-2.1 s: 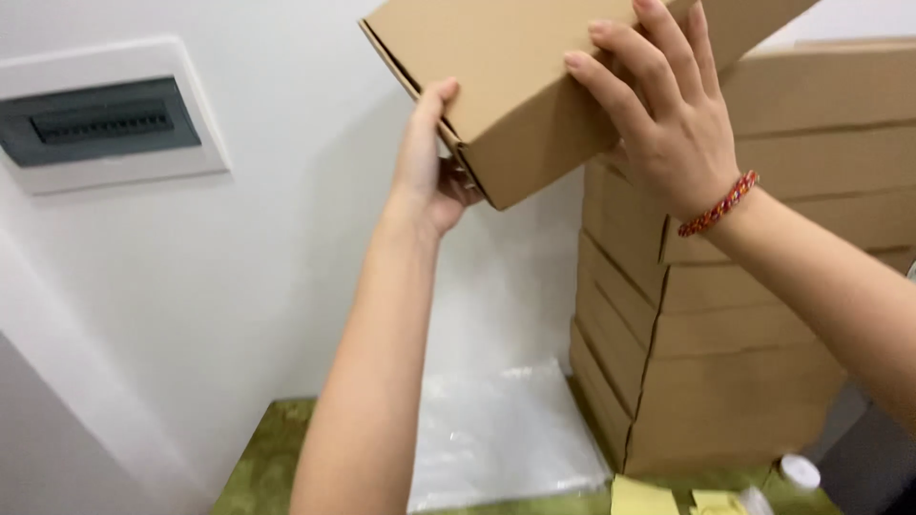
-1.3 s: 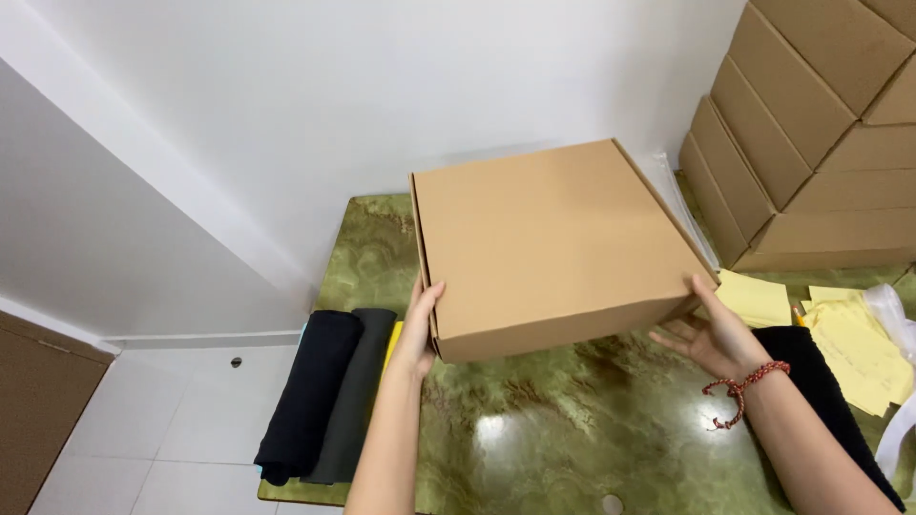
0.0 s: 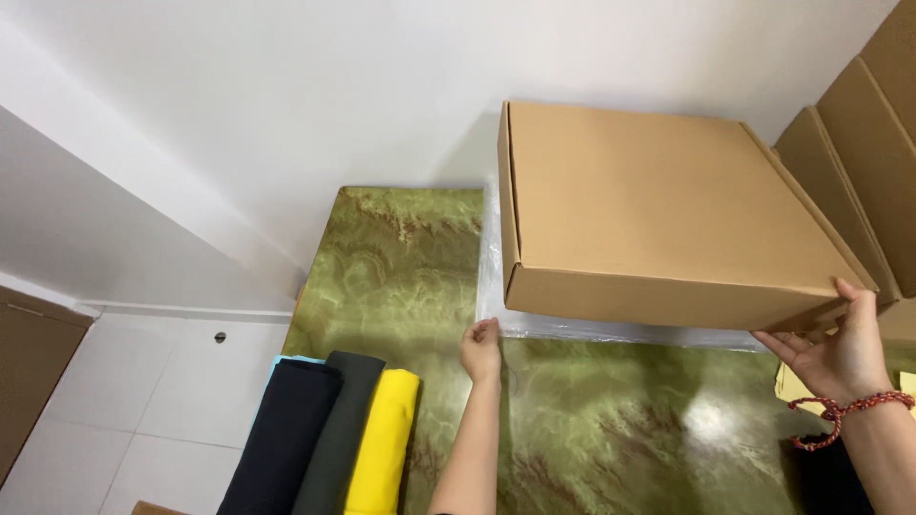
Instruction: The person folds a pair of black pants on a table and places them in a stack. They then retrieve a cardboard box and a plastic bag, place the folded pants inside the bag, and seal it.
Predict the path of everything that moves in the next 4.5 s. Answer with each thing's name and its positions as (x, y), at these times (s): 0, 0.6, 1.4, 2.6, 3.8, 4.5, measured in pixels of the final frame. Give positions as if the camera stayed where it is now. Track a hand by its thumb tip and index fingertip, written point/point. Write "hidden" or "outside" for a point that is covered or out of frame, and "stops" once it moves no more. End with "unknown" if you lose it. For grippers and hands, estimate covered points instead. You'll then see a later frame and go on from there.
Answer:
brown cardboard box: (666, 215) (643, 199) (638, 236) (626, 255) stops
clear plastic zip bag: (572, 323) (539, 311) (514, 410) outside outside outside
left hand: (494, 318)/(490, 322) (403, 354)/(414, 349) (411, 420)/(420, 410) (420, 506)/outside outside outside
right hand: (837, 281)/(815, 287) (808, 260)/(787, 263) (762, 298)/(763, 305) outside/(656, 514) outside (722, 507)/outside

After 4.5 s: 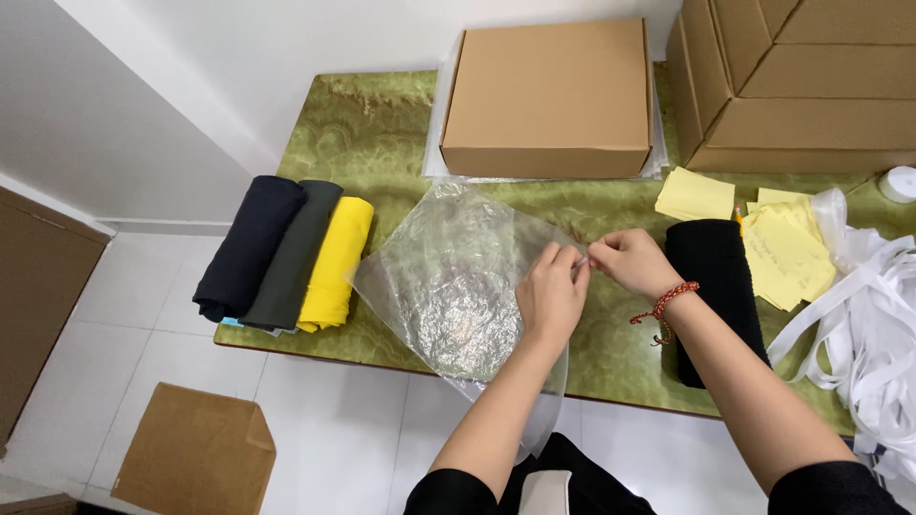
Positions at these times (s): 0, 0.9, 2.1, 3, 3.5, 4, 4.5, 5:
clear plastic zip bag: (465, 298) (468, 291) (500, 272) (523, 273) (526, 280) (526, 275) (503, 282) (507, 294)
left hand: (587, 268)/(576, 268) (589, 263)/(579, 263) (572, 344)/(563, 343) (607, 329)/(603, 329) (628, 359)/(614, 352) (617, 377)/(607, 372) (568, 364)/(563, 371) (444, 341)/(435, 337)
right hand: (591, 253)/(595, 267) (595, 245)/(602, 262) (592, 282)/(596, 298) (623, 273)/(624, 292) (646, 293)/(643, 301) (652, 350)/(648, 339) (607, 347)/(592, 332) (584, 327)/(578, 316)

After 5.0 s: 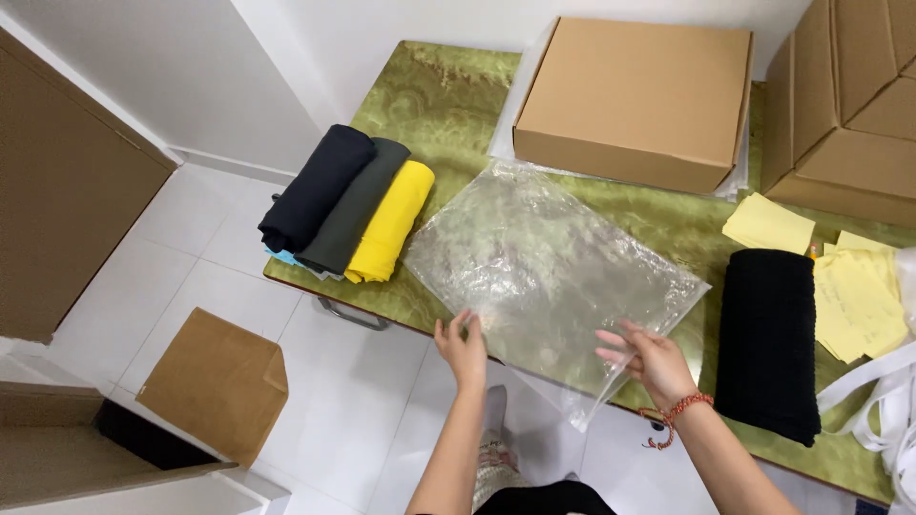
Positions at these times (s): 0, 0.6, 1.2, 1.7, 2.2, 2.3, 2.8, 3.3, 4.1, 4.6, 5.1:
clear plastic zip bag: (551, 286) (548, 283) (551, 279) (554, 274) (554, 297) (558, 292) (562, 279) (588, 268) (562, 264) (575, 250) (564, 249)
rolled black pants: (769, 343) (769, 343) (769, 343) (769, 343) (769, 343) (770, 337) (769, 353) (730, 366) (727, 372) (725, 367) (704, 322)
left hand: (478, 319)/(469, 314) (492, 284)/(468, 259) (585, 302)/(583, 296) (606, 316)/(609, 306) (647, 366)/(659, 356) (649, 363)/(665, 344) (627, 345)/(664, 304) (670, 330)/(708, 270) (647, 330)/(685, 278) (648, 311)/(687, 255) (645, 340)/(656, 283)
right hand: (625, 333)/(619, 323) (628, 314)/(615, 286) (592, 295)/(578, 273) (583, 220)/(545, 212) (796, 343)/(814, 336) (770, 330)/(807, 331) (748, 352)/(804, 353) (714, 378)/(748, 354) (680, 346)/(711, 335) (672, 362)/(678, 303) (704, 314)/(715, 309)

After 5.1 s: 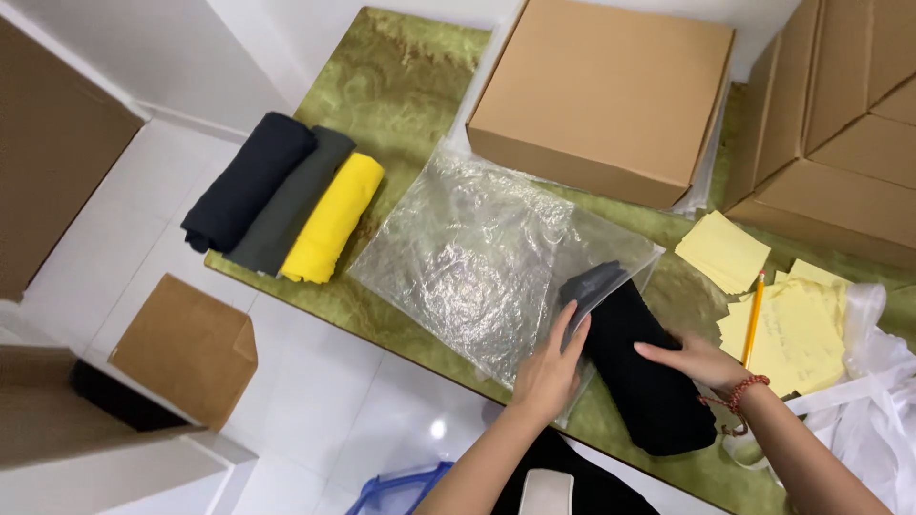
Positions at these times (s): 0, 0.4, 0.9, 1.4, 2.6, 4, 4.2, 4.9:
clear plastic zip bag: (498, 272) (498, 268) (484, 264) (483, 255) (506, 285) (469, 281) (472, 277) (505, 307)
rolled black pants: (634, 358) (613, 334) (545, 283) (518, 276) (512, 278) (455, 273) (455, 273) (477, 281)
left hand: (569, 375)/(587, 317) (545, 391)/(584, 332) (563, 377)/(586, 331) (474, 364)/(437, 368) (502, 399)/(494, 392) (544, 376)/(526, 345) (526, 343)/(505, 314) (475, 317)/(496, 249)
right hand: (637, 347)/(656, 335) (618, 337)/(625, 326) (549, 297)/(570, 284) (526, 294)/(532, 293) (560, 324)/(583, 284) (599, 327)/(589, 334) (558, 307)/(560, 330) (604, 375)/(605, 410)

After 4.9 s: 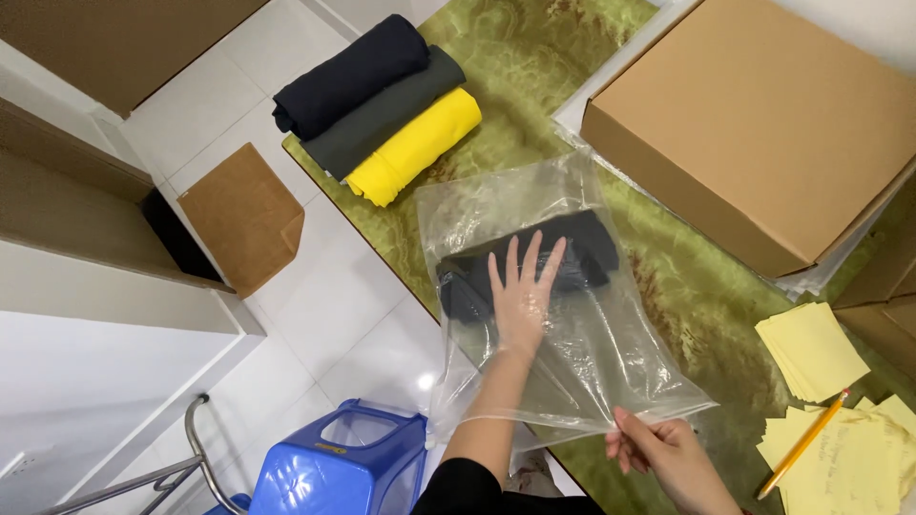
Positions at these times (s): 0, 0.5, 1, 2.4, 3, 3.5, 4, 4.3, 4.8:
rolled black pants: (527, 263) (520, 221) (511, 214) (511, 214) (508, 198) stops
left hand: (509, 298)/(561, 239) (513, 280)/(531, 220) (571, 419)/(578, 376) (431, 352)/(421, 332) (469, 234)/(447, 203) (507, 266)/(491, 221) (507, 298)/(496, 257) (466, 306)/(454, 272) (460, 346)/(451, 348)
right hand: (617, 413)/(602, 447) (620, 417)/(610, 473) (528, 404)/(541, 351) (492, 299)/(490, 261) (582, 291)/(568, 273) (553, 272)/(566, 237) (508, 292)/(510, 259) (574, 288)/(587, 255) (606, 339)/(613, 306)

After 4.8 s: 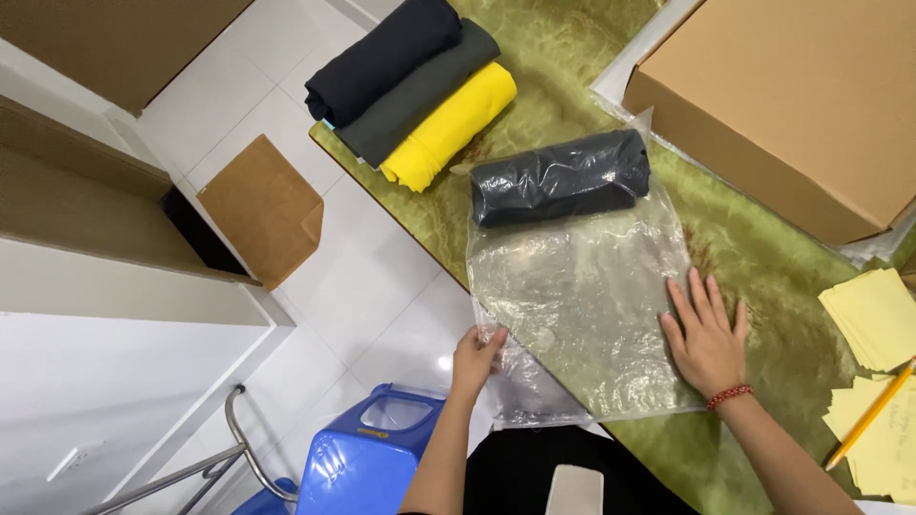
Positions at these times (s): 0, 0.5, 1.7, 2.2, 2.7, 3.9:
clear plastic zip bag: (580, 279) (587, 281) (607, 260) (596, 243) (593, 245) (550, 193)
rolled black pants: (560, 177) (560, 177) (560, 177) (560, 177) (560, 177) (545, 189)
left hand: (508, 329)/(497, 331) (511, 402)/(504, 418) (532, 295)/(531, 300) (479, 265)/(480, 266) (436, 264)/(464, 294) (440, 160)/(454, 165)
right hand: (663, 316)/(668, 282) (583, 360)/(569, 338) (568, 311)/(556, 303) (656, 313)/(651, 307) (776, 293)/(755, 319) (708, 142)/(690, 155)

